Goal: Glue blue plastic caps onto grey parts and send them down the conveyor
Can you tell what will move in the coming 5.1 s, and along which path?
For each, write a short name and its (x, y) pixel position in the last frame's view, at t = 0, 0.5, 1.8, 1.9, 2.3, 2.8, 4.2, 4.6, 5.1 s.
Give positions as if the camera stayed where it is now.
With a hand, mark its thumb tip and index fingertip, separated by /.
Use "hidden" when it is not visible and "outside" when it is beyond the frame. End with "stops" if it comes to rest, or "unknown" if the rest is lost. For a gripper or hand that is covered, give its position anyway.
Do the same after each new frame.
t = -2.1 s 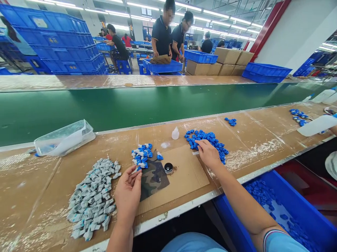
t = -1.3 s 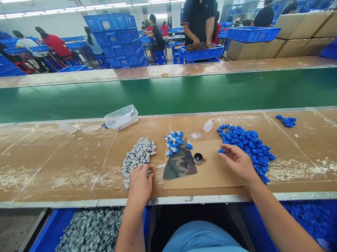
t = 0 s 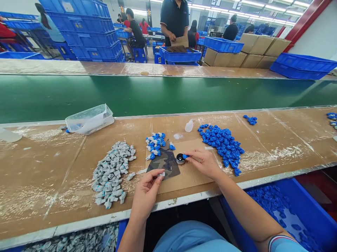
blue plastic cap: (184, 156) (186, 158) (161, 152) (160, 154) hidden hidden hidden hidden hidden
grey plastic part: (162, 174) (170, 172) (157, 154) (157, 155) hidden hidden hidden hidden hidden
blue plastic cap: hidden hidden hidden hidden (205, 142) (204, 148) (186, 161) (178, 176) (177, 174)
grey plastic part: (131, 176) (131, 176) (131, 176) (131, 176) (127, 176) (139, 172) (173, 173) (174, 178) (175, 178)
left hand: (164, 176)/(163, 172) (173, 174)/(171, 169) (165, 158)/(159, 153) (164, 159)/(159, 153) (130, 176)/(130, 170) (140, 174)/(142, 169) (175, 176)/(172, 171) stops
right hand: (187, 157)/(180, 154) (187, 159)/(183, 157) (213, 144)/(208, 142) (211, 142)/(206, 140) (205, 144)/(203, 142) (202, 150)/(200, 146) (186, 163)/(183, 159) (178, 177)/(174, 176) (177, 178)/(174, 174)

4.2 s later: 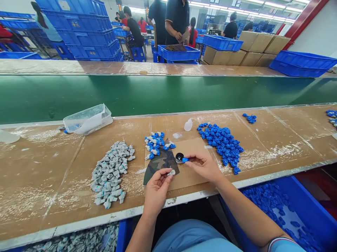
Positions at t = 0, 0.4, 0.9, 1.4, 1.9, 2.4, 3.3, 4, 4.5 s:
blue plastic cap: (185, 160) (177, 175) (176, 174) (160, 154) hidden hidden hidden hidden hidden
blue plastic cap: hidden hidden hidden hidden (212, 146) (208, 145) (183, 156) (178, 170) (175, 173)
grey plastic part: hidden hidden hidden hidden hidden (126, 193) (168, 179) (173, 173) (172, 177)
left hand: (174, 175)/(171, 171) (176, 178)/(172, 170) (175, 177)/(171, 171) (160, 163)/(155, 157) (120, 182)/(121, 178) (126, 195)/(130, 192) (170, 180)/(172, 175) (175, 174)/(171, 168) (175, 176)/(170, 172)
right hand: (185, 163)/(182, 159) (177, 176)/(173, 176) (176, 177)/(173, 174) (216, 145)/(210, 140) (212, 148)/(208, 146) (205, 146)/(205, 144) (185, 157)/(179, 155) (179, 170)/(175, 168) (175, 176)/(172, 173)

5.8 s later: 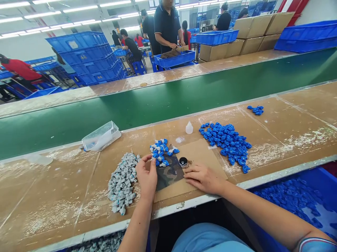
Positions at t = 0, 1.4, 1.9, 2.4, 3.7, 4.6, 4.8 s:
bunch of blue-capped grey parts: (161, 151) (157, 104) (193, 105) stops
pile of blue plastic caps: (227, 141) (227, 141) (227, 141) (227, 141) (227, 141) (220, 143) (219, 143)
left hand: (156, 160)/(151, 156) (158, 112)/(154, 108) (158, 138)/(155, 131) (166, 174)/(158, 165) (171, 176)/(163, 166) stops

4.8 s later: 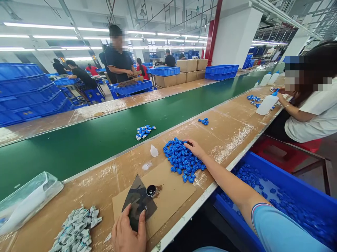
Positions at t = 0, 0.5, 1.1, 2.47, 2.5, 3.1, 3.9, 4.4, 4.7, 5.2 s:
camouflage sheet: (139, 203) (139, 202) (133, 211) (124, 209) stops
pile of blue plastic caps: (183, 157) (184, 158) (175, 160) stops
blue plastic cap: hidden hidden (166, 184) (151, 188) (151, 189) (151, 188) (147, 212) (149, 208) (128, 194) (117, 183)
grey plastic part: hidden hidden hidden (142, 209) (143, 209) (143, 210) (148, 215) (148, 214) (125, 199) (116, 186)
left hand: (141, 213)/(130, 206) (141, 213)/(132, 205) (112, 235)/(110, 226) (147, 209)/(146, 205) (147, 209)/(146, 205) (149, 211)/(147, 205) (153, 215)/(149, 205) (154, 212)/(150, 209) (132, 196)/(128, 195) (105, 206)/(107, 199)
right hand: (183, 144)/(181, 142) (185, 141)/(185, 138) (169, 186)/(167, 182) (157, 186)/(150, 185) (157, 186)/(150, 185) (157, 185)/(151, 184) (154, 210)/(150, 209) (153, 212)/(150, 210) (178, 181)/(175, 182) (181, 178)/(177, 181)

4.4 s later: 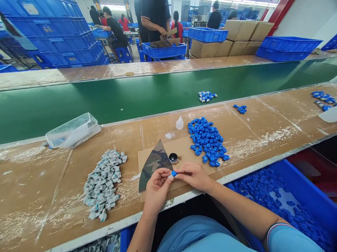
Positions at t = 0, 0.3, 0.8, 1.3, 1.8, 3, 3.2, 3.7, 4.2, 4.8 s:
blue plastic cap: (174, 173) (155, 154) (144, 142) stops
grey plastic part: (171, 177) (151, 157) (142, 143) (142, 143) (142, 143) (142, 143) (142, 143) (142, 143) hidden hidden
blue plastic cap: hidden hidden (199, 160) (195, 161) (181, 157) (171, 174) (172, 175) (173, 173) (142, 141) (143, 140)
grey plastic part: hidden hidden hidden hidden (165, 173) (168, 176) (168, 179) (170, 177) (139, 145) (140, 143)
blue plastic cap: hidden hidden hidden hidden hidden hidden hidden hidden (198, 153) (189, 156)
left hand: (174, 176)/(170, 172) (156, 157)/(151, 154) (132, 156)/(134, 151) (124, 160)/(128, 158) (169, 174)/(167, 170) (170, 178)/(167, 170) (171, 179)/(168, 171) (171, 175)/(166, 170) (144, 147)/(143, 142) (124, 154)/(127, 154)
right hand: (174, 177)/(170, 174) (199, 160)/(196, 159) (202, 158)/(197, 159) (193, 161)/(190, 160) (184, 158)/(177, 155) (174, 175)/(170, 172) (174, 177)/(170, 175) (176, 175)/(172, 171) (198, 153)/(193, 152) (187, 159)/(187, 156)

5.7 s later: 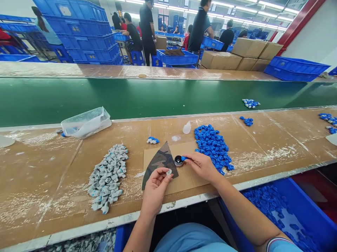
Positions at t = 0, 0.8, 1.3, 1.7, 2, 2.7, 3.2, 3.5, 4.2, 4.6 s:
blue plastic cap: (183, 159) (184, 158) (184, 158) (179, 171) (178, 177) (157, 144) hidden hidden hidden hidden
grey plastic part: (169, 172) (171, 173) (171, 173) (174, 175) (174, 180) (152, 143) hidden hidden hidden hidden
blue plastic cap: hidden hidden hidden hidden hidden (198, 150) (196, 152) (194, 153) (183, 158) (183, 159)
grey plastic part: hidden hidden hidden hidden hidden hidden hidden (125, 163) (151, 167) (165, 171)
left hand: (172, 174)/(169, 171) (173, 176)/(171, 171) (173, 176)/(171, 171) (174, 177)/(171, 170) (176, 181)/(172, 173) (157, 147)/(153, 145) (126, 166)/(126, 163) (129, 163)/(128, 165) (158, 169)/(154, 163) (170, 173)/(166, 168)
right hand: (186, 159)/(180, 157) (186, 159)/(181, 156) (187, 159)/(181, 157) (181, 172)/(177, 169) (179, 178)/(173, 175) (197, 151)/(195, 151) (196, 152)/(192, 150) (194, 155)/(189, 153) (185, 159)/(179, 157) (185, 160)/(178, 157)

